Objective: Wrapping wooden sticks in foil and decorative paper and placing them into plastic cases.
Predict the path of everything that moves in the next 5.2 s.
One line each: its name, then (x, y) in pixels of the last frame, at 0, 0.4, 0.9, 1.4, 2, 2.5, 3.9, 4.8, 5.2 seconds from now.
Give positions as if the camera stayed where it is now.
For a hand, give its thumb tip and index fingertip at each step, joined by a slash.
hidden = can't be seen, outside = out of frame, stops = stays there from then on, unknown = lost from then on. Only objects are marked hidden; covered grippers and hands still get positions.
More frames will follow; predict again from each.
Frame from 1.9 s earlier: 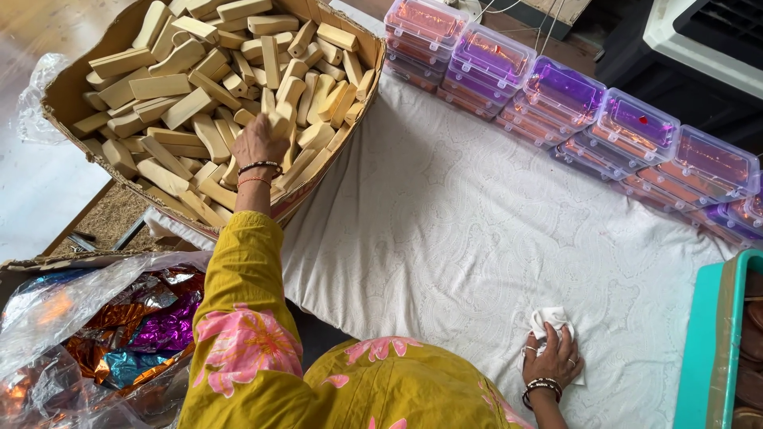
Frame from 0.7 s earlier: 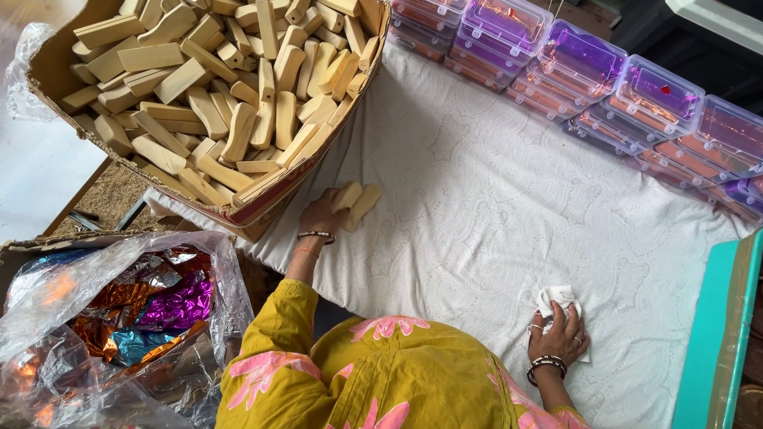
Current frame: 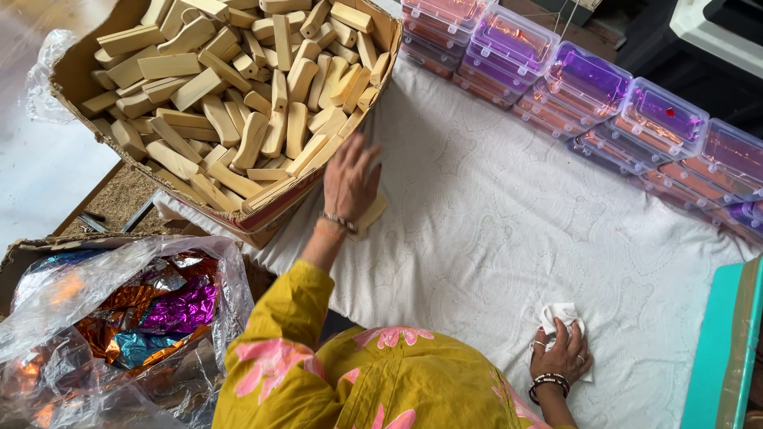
smooth wooden handle: hidden hidden hidden hidden hidden (290, 115) (313, 107) stops
left hand: (378, 165)/(377, 146) (339, 124)/(323, 117) (349, 134)/(318, 125) (347, 132)/(315, 123) (345, 124)/(320, 128) (246, 94)/(277, 88) (352, 130)/(329, 119) (285, 172)/(279, 160) (280, 171)/(275, 158)

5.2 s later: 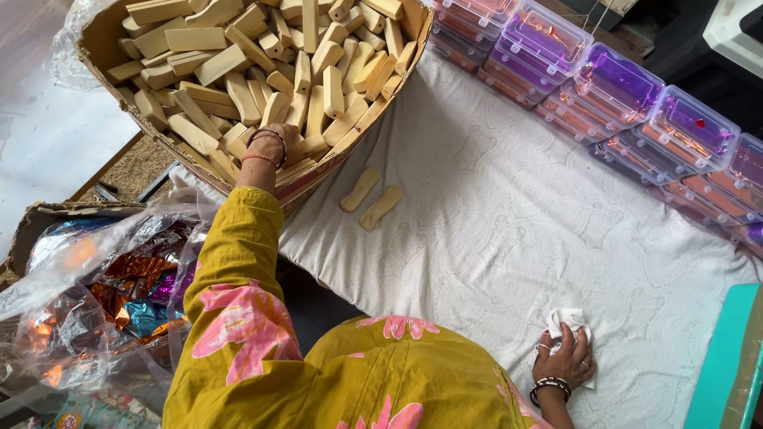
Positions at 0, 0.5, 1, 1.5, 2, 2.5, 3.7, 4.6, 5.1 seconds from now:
curved wooden handle: (381, 206) (381, 206) (381, 206) (375, 194) (365, 198) stops
slotted wooden handle: hidden (361, 112) (409, 232) (404, 238) stops
pale grooved wooden handle: (310, 145) (340, 131) (394, 235) (369, 233) (378, 229) (374, 218) (468, 279) (457, 276) (455, 276)
white wiping cloth: (568, 324) (568, 324) (568, 324) (568, 324) (568, 324) (569, 345) (520, 305) (511, 308) (511, 308)
left hand: (295, 157)/(290, 144) (355, 141)/(345, 120) (415, 249)/(403, 222) (374, 205)/(368, 182) (378, 242)/(372, 223) (377, 230)/(375, 209) (475, 281)/(468, 276) (469, 280)/(458, 269) (468, 279)/(454, 271)
right hand: (544, 336)/(565, 324) (544, 341)/(566, 329) (544, 341)/(566, 329) (544, 339)/(567, 328) (545, 340)/(566, 330) (564, 342)/(574, 325) (523, 307)/(537, 290) outside outside

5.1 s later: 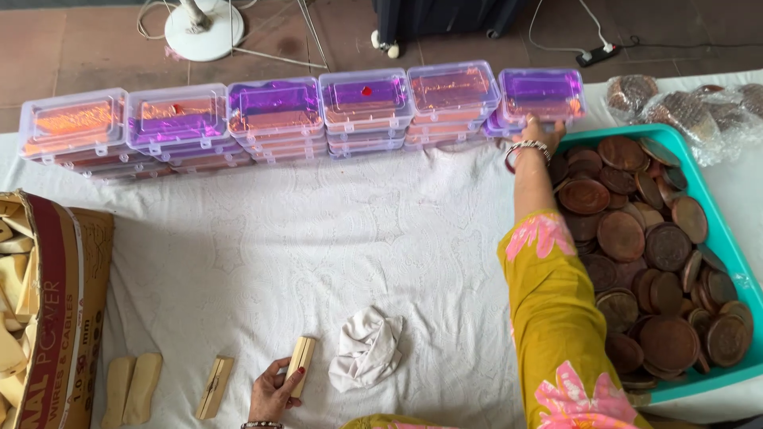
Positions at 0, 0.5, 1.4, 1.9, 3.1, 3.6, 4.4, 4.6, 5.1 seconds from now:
pale grooved wooden handle: (299, 366) (299, 365) (300, 359) (310, 351) (304, 413) outside (338, 356) (337, 339) (322, 353)
white wiping cloth: (366, 348) (366, 348) (366, 348) (373, 352) (400, 371) (420, 428) (377, 305) (370, 323) (359, 301)
left hand: (303, 368)/(294, 363) (302, 366)/(294, 362) (303, 363)/(294, 358) (308, 359)/(304, 352) (294, 428)/(293, 406) outside (314, 364)/(333, 355) (328, 358)/(327, 334) (318, 372)/(321, 353)
right hand: (531, 113)/(562, 117) (530, 120)/(539, 130) (420, 234)/(433, 219) (363, 371)/(359, 353) (392, 405)/(389, 378) outside (366, 314)/(360, 314) (368, 320)/(345, 315) (347, 321)/(355, 299)

